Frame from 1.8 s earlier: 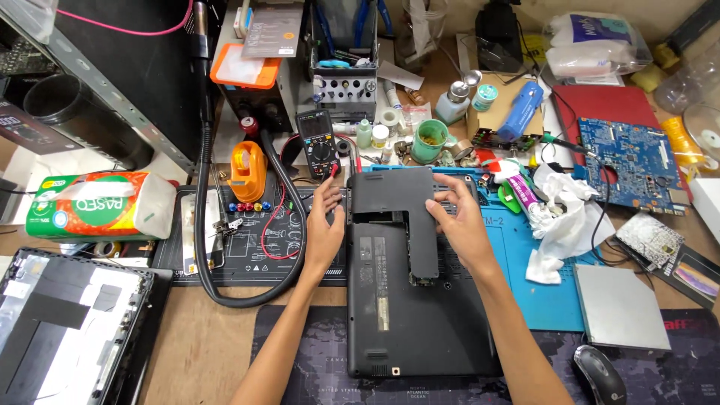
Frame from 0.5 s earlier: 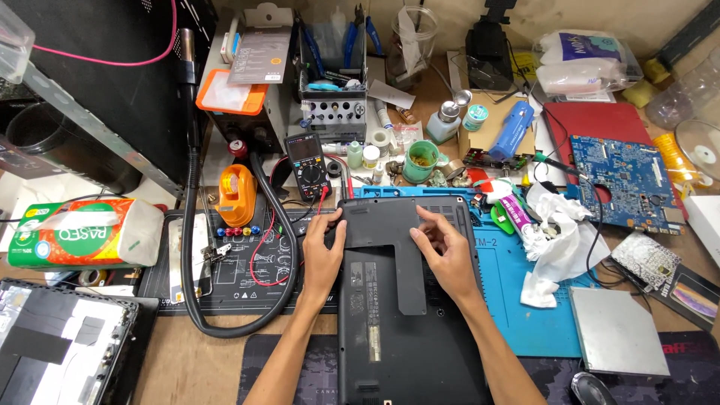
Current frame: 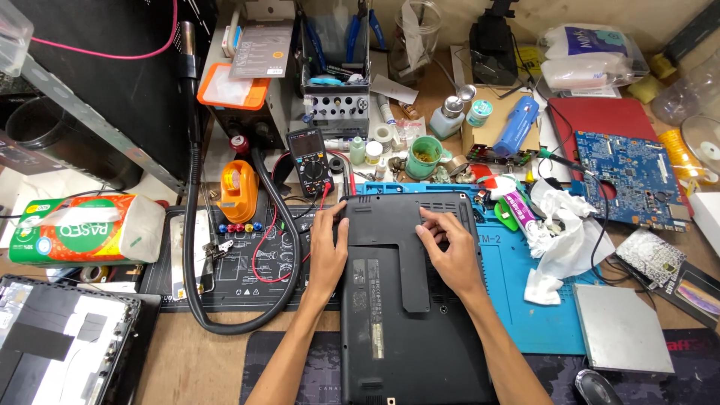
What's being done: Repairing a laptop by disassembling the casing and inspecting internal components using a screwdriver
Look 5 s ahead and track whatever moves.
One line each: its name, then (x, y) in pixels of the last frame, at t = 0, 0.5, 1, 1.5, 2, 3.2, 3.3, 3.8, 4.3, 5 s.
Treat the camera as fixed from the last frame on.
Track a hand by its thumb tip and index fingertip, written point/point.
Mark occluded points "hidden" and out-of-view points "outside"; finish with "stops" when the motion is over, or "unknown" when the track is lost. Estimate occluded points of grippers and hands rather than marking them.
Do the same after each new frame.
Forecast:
left hand: (345, 221)/(348, 203) (347, 222)/(352, 203) (350, 225)/(354, 204) (353, 229)/(353, 207) (362, 245)/(353, 208) (382, 243)/(368, 209) (382, 242)/(368, 211) (388, 236)/(382, 203) (384, 241)/(381, 202) (400, 226)/(401, 201)

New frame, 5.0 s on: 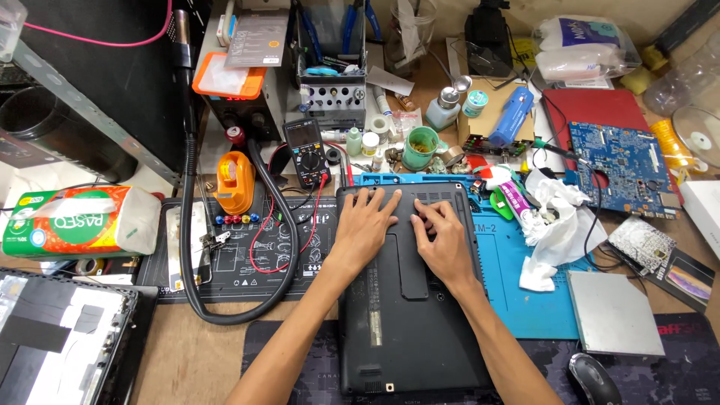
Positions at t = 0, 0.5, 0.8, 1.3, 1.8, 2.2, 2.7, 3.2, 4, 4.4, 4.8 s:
left hand: (397, 217)/(398, 192) (401, 214)/(402, 194) (402, 212)/(404, 194) (403, 217)/(412, 197) (399, 234)/(406, 210) (401, 234)/(400, 200) (400, 235)/(398, 197) (401, 233)/(400, 202) (401, 266)/(401, 235) stops
right hand: (414, 216)/(415, 202) (422, 220)/(415, 206) (419, 219)/(413, 208) (419, 226)/(413, 210) (423, 247)/(415, 230) (418, 247)/(414, 230) (416, 244)/(414, 231) (414, 244)/(414, 231) (440, 285)/(418, 259) (438, 281)/(416, 260) (438, 287)/(416, 260)

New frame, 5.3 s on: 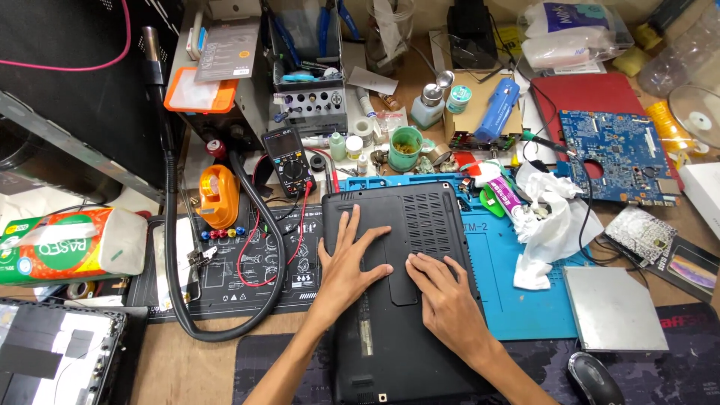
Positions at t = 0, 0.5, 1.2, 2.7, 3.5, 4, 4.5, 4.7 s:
black laptop: (402, 296) (402, 296) (402, 296) (408, 292) (375, 320) (376, 327) (379, 320) (379, 320)
black L-shaped access cover: (387, 230) (387, 228) (388, 230) (388, 229) (321, 299) (317, 307) (322, 300) (322, 300)
left hand: (390, 268)/(391, 232) (393, 292)/(390, 233) (404, 301)/(391, 233) (337, 280)/(340, 253) (326, 364)/(327, 350) (298, 343)/(289, 341) (306, 280)/(312, 261) (309, 283)/(313, 260)
right hand: (428, 288)/(406, 265) (430, 302)/(408, 275) (425, 319)/(407, 297) (459, 280)/(472, 262) (404, 250)/(413, 248) (380, 257)/(384, 233) (322, 291)/(316, 269) (320, 291)/(317, 270)

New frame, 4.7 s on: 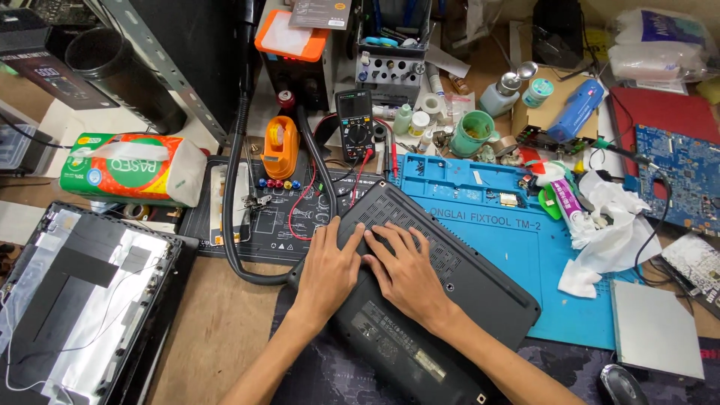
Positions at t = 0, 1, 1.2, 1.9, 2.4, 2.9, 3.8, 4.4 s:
left hand: (354, 248)/(361, 226) (353, 259)/(370, 231) (353, 259)/(370, 232) (360, 263)/(381, 242) (363, 264)/(363, 244) (356, 232)/(349, 260) (356, 190)/(350, 202) (357, 189)/(353, 201)
right hand: (367, 257)/(365, 236) (375, 271)/(376, 247) (383, 277)/(385, 250) (384, 278)/(386, 256) (383, 269)/(379, 234) (380, 245)/(377, 214) (385, 147)/(380, 142) (362, 87)/(364, 67)

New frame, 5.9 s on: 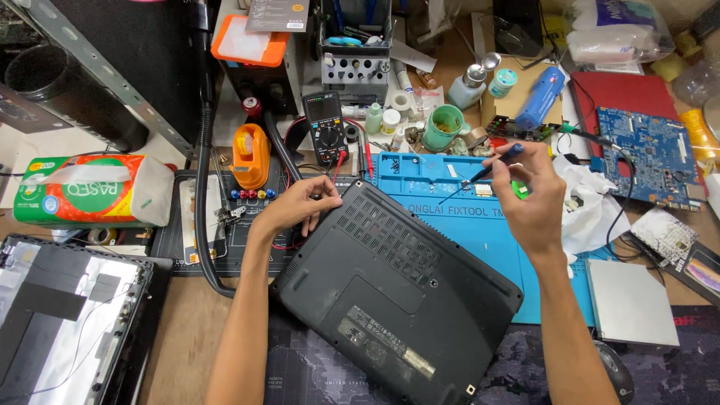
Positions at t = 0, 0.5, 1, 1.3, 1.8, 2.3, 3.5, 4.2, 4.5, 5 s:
black laptop: (397, 295) (397, 295) (397, 294) (401, 295) (405, 292) (405, 293) (405, 295) (410, 280) (412, 283) (415, 290)
blue-handled screwdriver: (484, 172) (469, 180) (475, 173) (478, 172) (476, 175) (475, 176) (448, 175) (470, 175) stops
left hand: (339, 204)/(336, 201) (336, 204)/(335, 200) (344, 206)/(334, 201) (359, 201)/(343, 203) (360, 201)/(346, 198) (359, 200)/(345, 199) (360, 197)/(340, 197) (360, 198)/(343, 205) (359, 199)/(342, 205) (366, 186)/(355, 181)
right hand: (495, 161)/(499, 152) (473, 170)/(476, 159) (474, 166)/(478, 152) (475, 168)/(480, 152) (472, 174)/(473, 157) (472, 175)/(472, 159) (441, 190)/(436, 165) (466, 178)/(463, 165) (465, 178)/(464, 163) (471, 176)/(471, 166)

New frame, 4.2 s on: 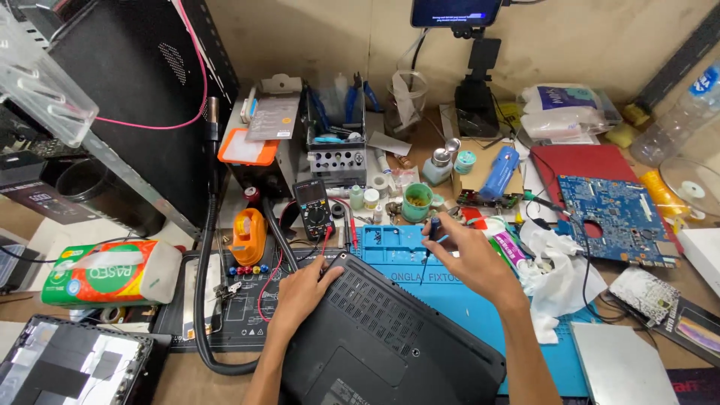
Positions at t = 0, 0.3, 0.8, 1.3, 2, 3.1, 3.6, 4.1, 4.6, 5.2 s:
left hand: (342, 269)/(328, 275) (341, 269)/(327, 275) (347, 257)/(338, 252) (372, 233)/(371, 232) (370, 233)/(370, 233) (374, 231)/(370, 230) (369, 232)/(373, 230) (370, 233)/(374, 229) (371, 232)/(375, 228) (371, 251)/(368, 248)

